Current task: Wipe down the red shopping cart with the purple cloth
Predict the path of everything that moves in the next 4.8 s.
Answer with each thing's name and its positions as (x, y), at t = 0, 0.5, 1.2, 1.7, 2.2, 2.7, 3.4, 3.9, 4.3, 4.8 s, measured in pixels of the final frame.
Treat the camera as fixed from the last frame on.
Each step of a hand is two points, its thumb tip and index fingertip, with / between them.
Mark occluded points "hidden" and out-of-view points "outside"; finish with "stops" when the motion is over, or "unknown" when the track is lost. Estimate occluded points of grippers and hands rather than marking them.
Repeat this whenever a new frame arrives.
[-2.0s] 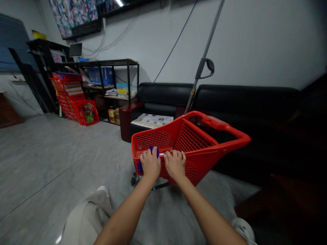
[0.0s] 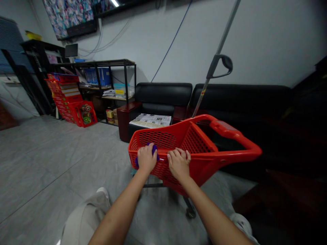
red shopping cart: (182, 148) (181, 148) (177, 149) (174, 148) (169, 150) (167, 149) (166, 150) (168, 149) (169, 146) (163, 144)
purple cloth: (153, 149) (148, 149) (158, 151) (155, 151) (151, 149) (152, 149) (153, 149) (161, 150) (165, 150) (177, 149)
left hand: (155, 150)/(153, 144) (148, 147)/(147, 142) (159, 151)/(156, 145) (155, 149)/(153, 145) (152, 148)/(150, 143) (153, 149)/(152, 143) (154, 148)/(153, 143) (163, 148)/(161, 143) (167, 149)/(165, 142) (178, 149)/(175, 141)
right hand: (169, 154)/(168, 155) (165, 154)/(165, 155) (165, 158)/(165, 154) (161, 158)/(161, 153) (172, 158)/(171, 150) (168, 159)/(168, 150) (178, 160)/(177, 150) (176, 161)/(177, 150) (179, 159)/(177, 149) (191, 154)/(189, 149)

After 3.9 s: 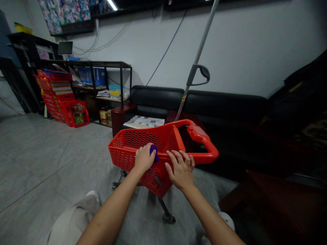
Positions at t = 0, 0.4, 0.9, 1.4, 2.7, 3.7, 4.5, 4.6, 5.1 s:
red shopping cart: (160, 151) (161, 148) (155, 145) (152, 147) (144, 145) (144, 144) (144, 141) (144, 141) (147, 141)
purple cloth: (154, 152) (158, 152) (168, 151) (159, 148) (150, 143) (149, 142) (152, 142) (147, 142) (146, 139)
left hand: (155, 150)/(153, 145) (159, 151)/(157, 144) (170, 151)/(167, 144) (159, 147)/(158, 141) (151, 142)/(150, 136) (150, 141)/(150, 133) (152, 143)/(154, 135) (149, 143)/(150, 135) (149, 144)/(148, 134)
right hand: (167, 162)/(168, 152) (170, 160)/(169, 151) (181, 155)/(179, 151) (171, 153)/(169, 148) (178, 149)/(176, 140) (171, 145)/(168, 138) (161, 148)/(161, 139) (158, 149)/(160, 139) (159, 145)/(161, 135)

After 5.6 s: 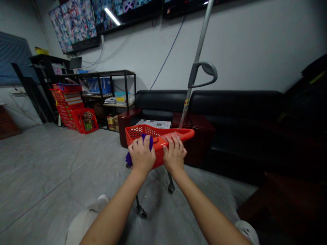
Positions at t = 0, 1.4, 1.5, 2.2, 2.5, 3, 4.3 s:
purple cloth: (147, 142) (149, 138) (145, 140) (146, 136) (143, 138) (155, 137) (148, 135)
left hand: (150, 147)/(148, 136) (153, 141)/(149, 132) (147, 141)/(143, 133) (147, 139)/(146, 130) (145, 139)/(143, 130) (156, 140)/(157, 131) (148, 136)/(147, 127)
right hand: (164, 146)/(167, 138) (166, 146)/(165, 138) (165, 147)/(164, 139) (156, 147)/(157, 139) (163, 150)/(163, 139) (168, 150)/(169, 141) (175, 150)/(173, 141)

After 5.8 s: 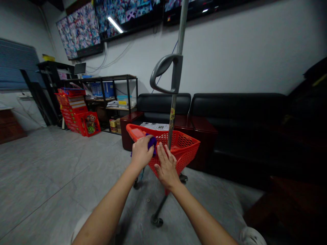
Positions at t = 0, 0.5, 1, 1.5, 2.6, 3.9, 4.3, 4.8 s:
red shopping cart: (165, 148) (165, 149) (168, 150) (170, 159) (167, 154) (158, 139) (158, 140) (160, 143)
purple cloth: (152, 143) (159, 147) (147, 143) (140, 147) (137, 125) (126, 66) (107, 64) (128, 95)
left hand: (151, 145)/(153, 136) (160, 154)/(162, 142) (149, 147)/(147, 137) (143, 157)/(150, 150) (141, 135)/(150, 131) (132, 82)/(143, 72) (108, 77)/(110, 59) (129, 109)/(135, 100)
right hand: (154, 164)/(159, 147) (165, 159)/(170, 146) (159, 153)/(158, 146) (155, 146)/(155, 130) (145, 116)/(134, 100) (141, 66)/(125, 43) (139, 79)/(124, 55) (139, 87)/(127, 64)

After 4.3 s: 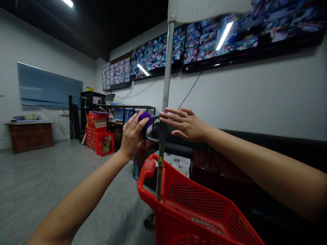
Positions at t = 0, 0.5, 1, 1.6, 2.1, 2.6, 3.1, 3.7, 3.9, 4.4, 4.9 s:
red shopping cart: (189, 208) (191, 209) (198, 215) (194, 220) (196, 214) (197, 213) (193, 211) (188, 199) (185, 198) (183, 194) (184, 193)
purple cloth: (145, 120) (157, 142) (162, 164) (154, 191) (153, 196) (164, 202) (166, 199) (183, 201) (171, 190) (173, 189) (180, 195)
left hand: (143, 129)/(148, 117) (155, 155)/(163, 149) (162, 177)/(170, 174) (161, 204)/(170, 202) (163, 210)/(170, 200) (169, 213)/(171, 198) (175, 204)/(173, 193) (185, 201)/(181, 195) (175, 190)/(172, 186) (176, 190)/(173, 186) (183, 196)/(179, 192)
right hand: (170, 134)/(161, 118) (169, 140)/(162, 124) (170, 158)/(162, 143) (163, 178)/(159, 160) (174, 217)/(170, 192) (196, 232)/(194, 213) (190, 228)/(190, 213) (187, 218)/(186, 205) (195, 222)/(193, 208) (202, 226)/(201, 212) (200, 227)/(200, 212)

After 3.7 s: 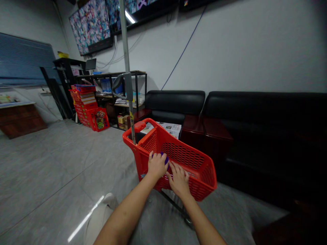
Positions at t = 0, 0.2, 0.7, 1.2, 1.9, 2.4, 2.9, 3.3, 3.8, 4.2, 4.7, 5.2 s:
red shopping cart: (170, 158) (168, 158) (167, 155) (167, 154) (166, 153) (165, 153) (166, 153) (165, 153) (164, 152) (162, 150) stops
purple cloth: (165, 160) (155, 153) (157, 152) (164, 156) (159, 152) (172, 162) (168, 159) (161, 155) (169, 160) (175, 165) (169, 162) (163, 156)
left hand: (167, 160)/(164, 156) (158, 153)/(156, 150) (160, 152)/(157, 150) (166, 156)/(163, 153) (162, 154)/(159, 151) (175, 163)/(172, 160) (170, 159)/(168, 156) (163, 155)/(161, 152) (171, 160)/(168, 156) (177, 166)/(174, 161) (172, 163)/(170, 158) (166, 157)/(164, 153)
right hand: (168, 171)/(169, 162) (174, 174)/(174, 164) (180, 175)/(181, 166) (178, 176)/(180, 166) (176, 176)/(178, 165) (176, 175)/(177, 166) (173, 175)/(176, 165) (173, 175)/(175, 165) (179, 177)/(182, 168) (176, 179)/(179, 171) stops

